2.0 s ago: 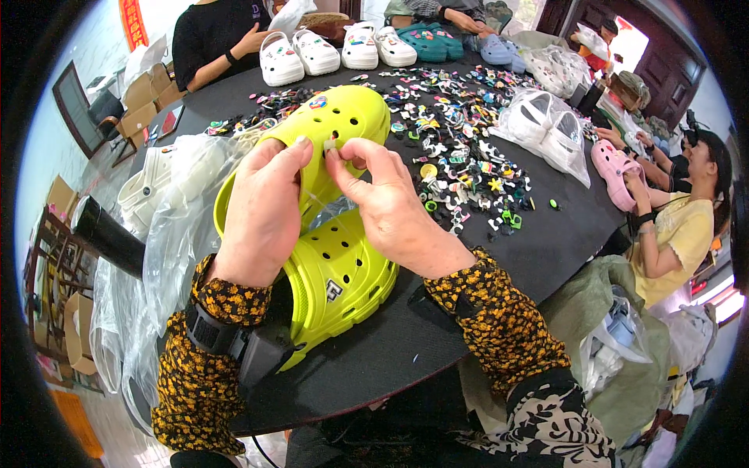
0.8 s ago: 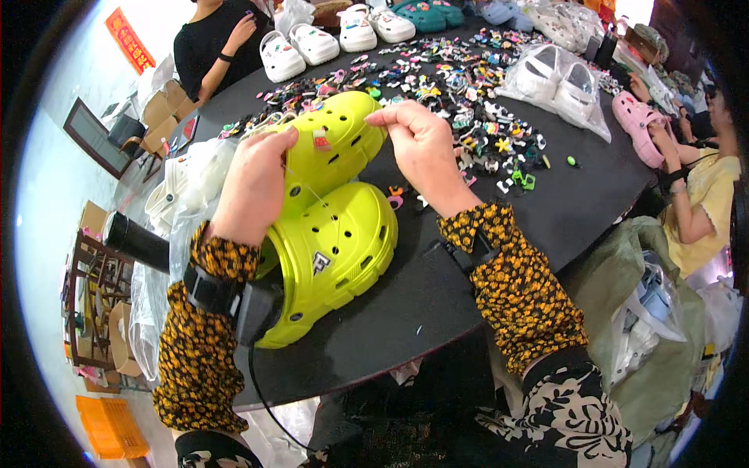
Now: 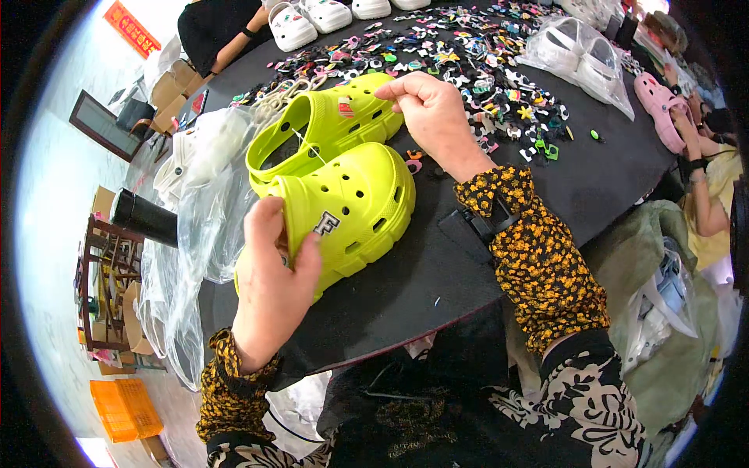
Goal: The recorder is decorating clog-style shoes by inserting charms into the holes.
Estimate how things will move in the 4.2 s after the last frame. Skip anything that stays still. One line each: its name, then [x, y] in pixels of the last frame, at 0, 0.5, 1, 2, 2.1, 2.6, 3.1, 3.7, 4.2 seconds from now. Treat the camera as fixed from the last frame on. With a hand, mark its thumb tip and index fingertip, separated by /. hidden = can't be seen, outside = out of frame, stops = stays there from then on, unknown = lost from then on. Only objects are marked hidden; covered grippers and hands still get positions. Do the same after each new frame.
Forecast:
lime green clog with letter F charm: [331, 220] [331, 218] [302, 225] [297, 233] [297, 231] [309, 246] [309, 247] stops
pale pink shoe charm: hidden hidden hidden [390, 174] [385, 174] [340, 188] [334, 200] [334, 203] [334, 208]
left hand: [313, 242]/[285, 201] [286, 237]/[288, 203] [269, 242]/[273, 221] [283, 259]/[293, 240] [284, 259]/[294, 240] [288, 261]/[293, 245] [293, 266]/[301, 247] stops
right hand: [404, 93]/[382, 90] [411, 89]/[388, 85] [439, 65]/[422, 54] [419, 177]/[401, 174] [412, 176]/[396, 173] [360, 186]/[354, 184] [353, 200]/[343, 193] [383, 217]/[340, 206] [383, 224]/[342, 208]

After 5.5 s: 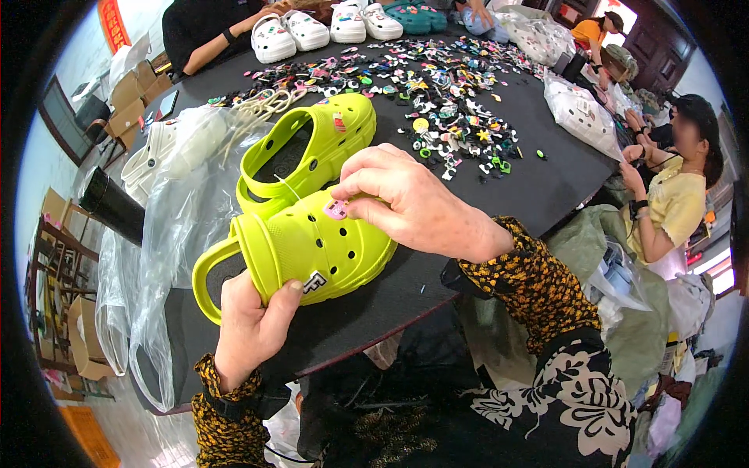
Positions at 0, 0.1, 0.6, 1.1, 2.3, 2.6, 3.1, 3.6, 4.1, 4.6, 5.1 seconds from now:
lime green clog with red charm: [310, 144] [310, 144] [310, 144] [310, 144] [310, 144] [310, 144] [310, 144] [302, 101] [249, 85] [200, 75] [186, 87]
lime green clog with letter F charm: [301, 248] [302, 249] [297, 247] [301, 248] [307, 210] [307, 200] [304, 206] [289, 192] [170, 125] [219, 139] [213, 145]
pale pink shoe charm: [336, 209] [337, 209] [331, 206] [337, 210] [333, 159] [333, 157] [335, 156] [294, 130] hidden hidden hidden
red shoe charm: [338, 122] [338, 122] [338, 122] [338, 122] [338, 122] [338, 122] [338, 122] [304, 105] hidden hidden hidden
empty clear plastic bag: hidden hidden hidden hidden hidden hidden hidden hidden [269, 193] [276, 194] [299, 177]
right hand: [347, 211]/[346, 200] [348, 212]/[350, 201] [342, 214]/[358, 203] [347, 215]/[311, 197] [381, 138]/[370, 120] [372, 132]/[360, 118] [384, 137]/[377, 126] [399, 141]/[395, 134] [323, 211]/[321, 183] [274, 206]/[260, 186] [306, 129]/[299, 121]

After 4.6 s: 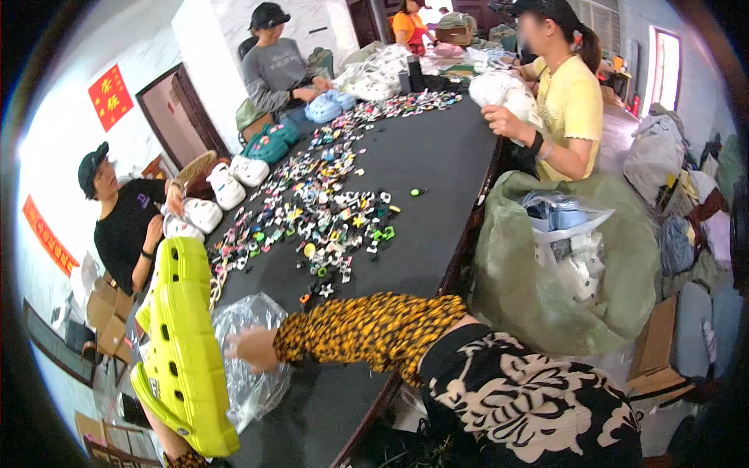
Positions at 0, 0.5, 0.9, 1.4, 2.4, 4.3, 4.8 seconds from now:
lime green clog with red charm: [150, 307] [146, 315] [173, 212] [367, 81] [390, 135] stops
lime green clog with letter F charm: [187, 345] [187, 349] [207, 258] [390, 120] [423, 147] stops
empty clear plastic bag: [250, 357] [255, 340] [341, 180] [443, 141] [450, 159] stops
clear bag of white clogs: [573, 255] [573, 255] [573, 255] [573, 255] [573, 255] [573, 255] [558, 251]
left hand: [139, 384]/[148, 362] [141, 377]/[151, 356] [146, 299]/[160, 277] [359, 114]/[355, 108] [370, 184]/[371, 178] unknown
right hand: [255, 366]/[238, 357] [239, 304]/[231, 301] [368, 103]/[366, 102] [451, 139]/[453, 138] [475, 247]/[467, 236] [483, 304]/[482, 304] [558, 208]/[558, 191]

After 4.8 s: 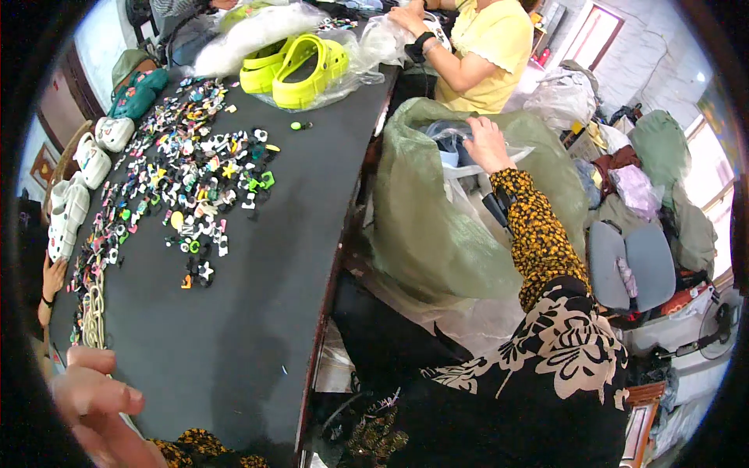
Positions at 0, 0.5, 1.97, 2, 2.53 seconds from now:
clear bag of white clogs: [474, 187] [468, 170] hidden hidden [461, 57]
right hand: [468, 140]/[470, 122] [493, 110]/[494, 115] [316, 37]/[311, 23] [304, 40]/[301, 25] [263, 73]/[263, 67]

